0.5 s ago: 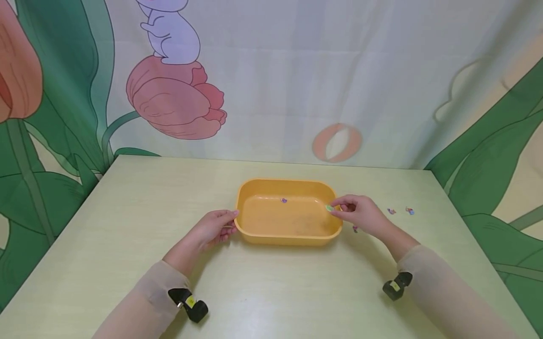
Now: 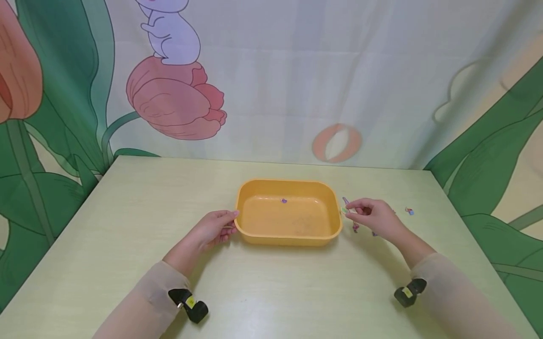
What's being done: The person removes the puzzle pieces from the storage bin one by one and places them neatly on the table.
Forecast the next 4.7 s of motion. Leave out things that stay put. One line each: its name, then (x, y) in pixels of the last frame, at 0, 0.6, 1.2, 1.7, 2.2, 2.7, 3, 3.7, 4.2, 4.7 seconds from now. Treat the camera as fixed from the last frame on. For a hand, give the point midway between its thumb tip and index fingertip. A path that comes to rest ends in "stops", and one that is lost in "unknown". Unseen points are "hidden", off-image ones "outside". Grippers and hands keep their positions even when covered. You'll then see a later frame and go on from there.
small green puzzle piece: (344, 211) (363, 215) (385, 222) (392, 228) (395, 228) stops
right hand: (340, 209) (356, 212) (375, 217) (384, 224) (387, 223) (368, 196) (339, 189) (287, 184) (281, 195) (281, 203)

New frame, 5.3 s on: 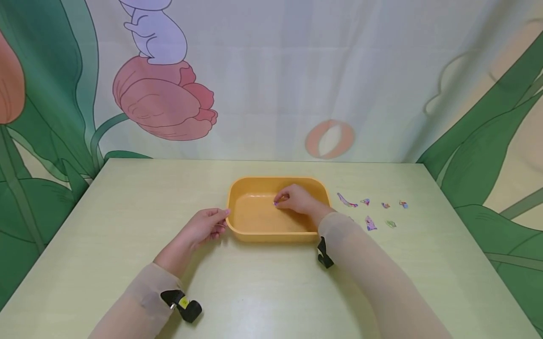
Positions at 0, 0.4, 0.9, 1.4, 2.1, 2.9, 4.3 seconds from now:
small purple puzzle piece: (276, 203) (275, 205) (273, 200) (277, 199) (308, 202) (347, 206) (405, 223)
right hand: (275, 202) (275, 204) (273, 197) (276, 199) (305, 202) (342, 204) (394, 218)

